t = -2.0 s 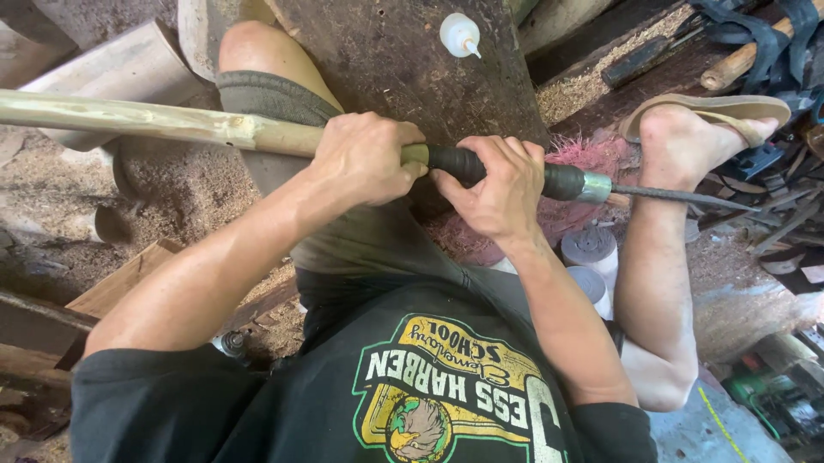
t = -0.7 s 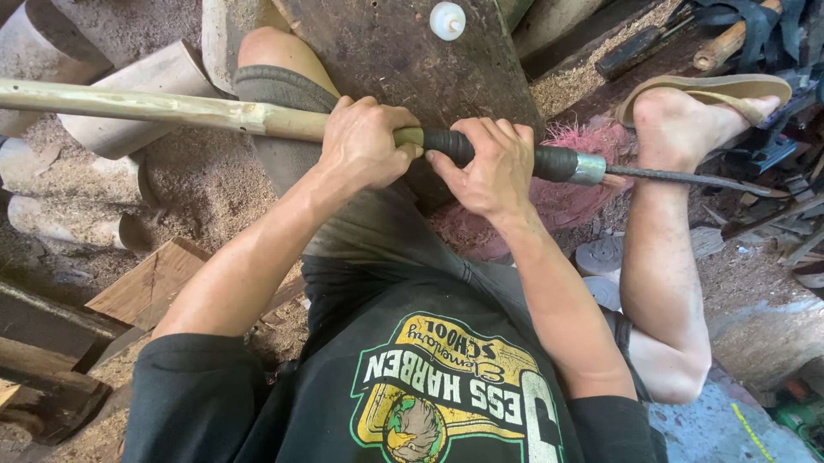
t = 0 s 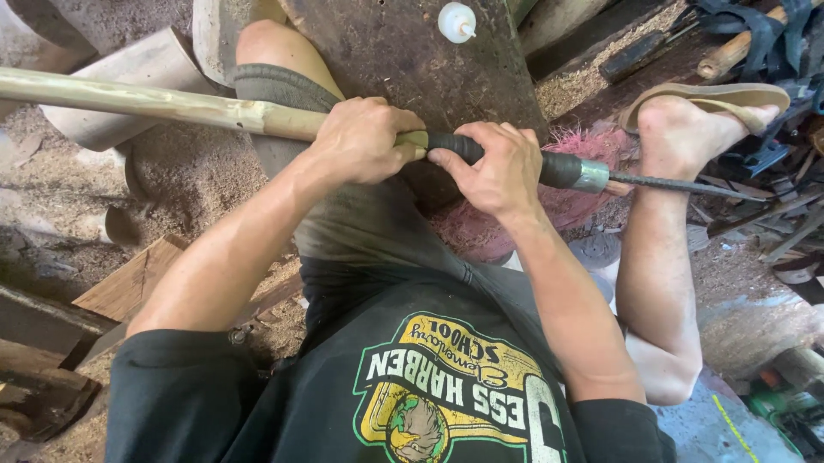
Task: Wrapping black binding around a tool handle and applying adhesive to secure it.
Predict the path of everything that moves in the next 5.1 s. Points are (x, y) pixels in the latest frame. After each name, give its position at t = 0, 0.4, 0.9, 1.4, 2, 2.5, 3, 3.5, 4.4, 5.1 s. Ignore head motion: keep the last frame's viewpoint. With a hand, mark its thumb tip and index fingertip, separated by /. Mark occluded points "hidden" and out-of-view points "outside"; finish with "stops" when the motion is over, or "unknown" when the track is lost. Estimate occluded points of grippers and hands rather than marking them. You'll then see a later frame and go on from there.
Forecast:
left hand: (419, 149)/(418, 137) (419, 150)/(420, 135) (417, 160)/(416, 120) (417, 152)/(391, 115) (421, 149)/(391, 120) (420, 148)/(391, 123) (420, 148)/(391, 122) (417, 149)/(390, 120) (427, 157)/(409, 138) (435, 145)/(418, 146)
right hand: (432, 157)/(458, 141) (432, 157)/(457, 136) (431, 153)/(468, 122) (431, 153)/(466, 121) (432, 150)/(466, 119) (430, 154)/(464, 122) (430, 155)/(461, 121) (429, 152)/(460, 122) (446, 152)/(456, 123) (496, 98)/(504, 76)

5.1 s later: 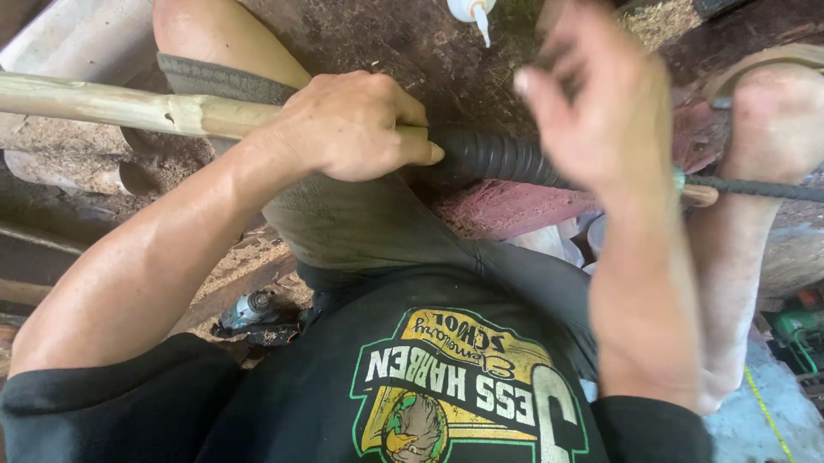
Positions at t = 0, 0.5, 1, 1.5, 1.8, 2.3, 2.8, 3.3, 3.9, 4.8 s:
long wooden-handled tool with black binding and metal rod tip: (426, 145) (429, 148) (451, 206) (467, 232) (464, 227) (436, 211) (385, 205) (378, 220) (381, 223) (390, 231)
small white glue bottle with nozzle: (471, 6) (496, 9) (621, 321) (611, 335) (610, 325) (740, 329) (734, 345) (773, 370) (775, 389) (734, 379)
left hand: (437, 153)/(419, 146) (439, 150)/(416, 147) (462, 237)/(439, 173) (475, 270)/(458, 188) (476, 265)/(454, 184) (442, 250)/(431, 182) (401, 243)/(399, 182) (395, 261)/(397, 195) (394, 267)/(401, 204) (402, 278)/(408, 204)
right hand: (519, 83)/(533, 47) (497, 37)/(499, 9) (593, 343)/(654, 288) (572, 346)/(637, 297) (569, 332)/(634, 281) (717, 366)/(762, 296) (711, 368)/(764, 327) (729, 372)/(816, 344) (729, 388)/outside (684, 376)/(782, 358)

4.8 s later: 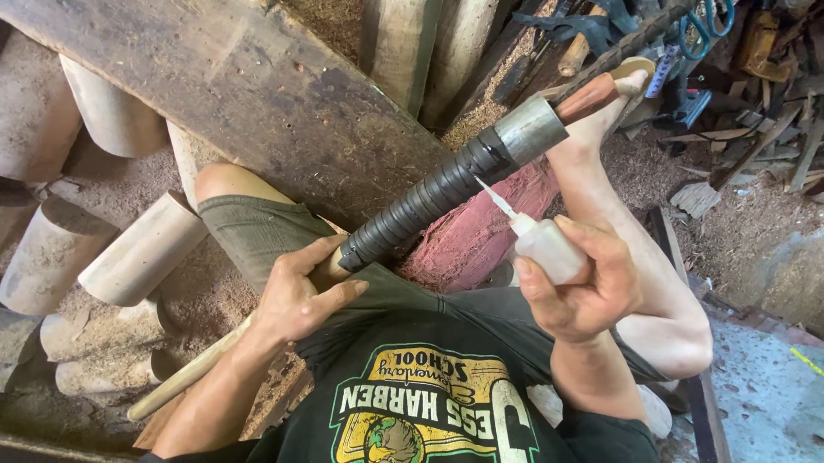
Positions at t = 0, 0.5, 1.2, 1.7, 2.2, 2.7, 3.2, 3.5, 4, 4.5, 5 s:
long wooden-handled tool with black binding and metal rod tip: (341, 260) (342, 260) (344, 256) (349, 261) (351, 266) (358, 285) (358, 296) (357, 297) (359, 302) stops
small white glue bottle with nozzle: (550, 250) (556, 255) (551, 245) (564, 249) (559, 249) (578, 255) (577, 256) (576, 260) (587, 299) (572, 275) (553, 291)
left hand: (357, 289)/(351, 242) (358, 291)/(350, 242) (360, 288)/(347, 237) (366, 296)/(357, 247) (369, 298)/(360, 253) (378, 320)/(363, 299) (372, 334)/(378, 306) (372, 334)/(379, 307) (372, 339)/(381, 311) stops
right hand: (524, 262)/(570, 225) (530, 266)/(573, 232) (525, 256)/(571, 223) (541, 264)/(586, 226) (534, 258)/(578, 225) (562, 273)/(602, 232) (551, 272)/(596, 216) (546, 275)/(600, 220) (559, 305)/(617, 252) (545, 291)/(597, 247) (527, 303)/(573, 261)

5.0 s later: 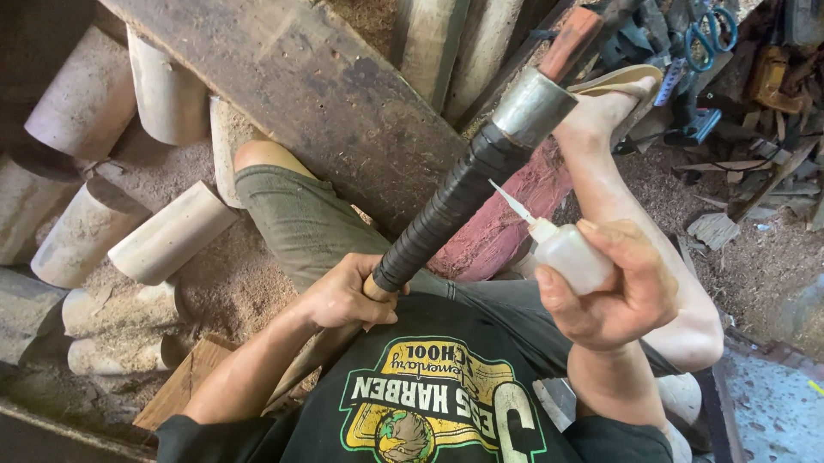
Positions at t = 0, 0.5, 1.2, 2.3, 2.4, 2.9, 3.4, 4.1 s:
long wooden-handled tool with black binding and metal rod tip: (382, 283) (383, 282) (384, 279) (385, 276) (382, 273) (374, 241) (393, 232) (396, 245)
small white glue bottle with nozzle: (570, 256) (542, 279) (497, 309) (464, 324) (486, 312) (648, 277) (641, 272) (632, 221)
left hand: (393, 320)/(402, 293) (394, 319)/(403, 294) (397, 316)/(406, 292) (396, 312)/(403, 290) (395, 311)/(402, 288) (386, 262)/(364, 210) (379, 271)/(380, 236) (380, 280)/(387, 239)
right hand: (544, 268)/(590, 227) (509, 287)/(557, 251) (470, 311)/(510, 282) (445, 330)/(471, 302) (466, 317)/(498, 289) (661, 308)/(681, 251) (645, 291)/(666, 247) (605, 234)/(668, 193)

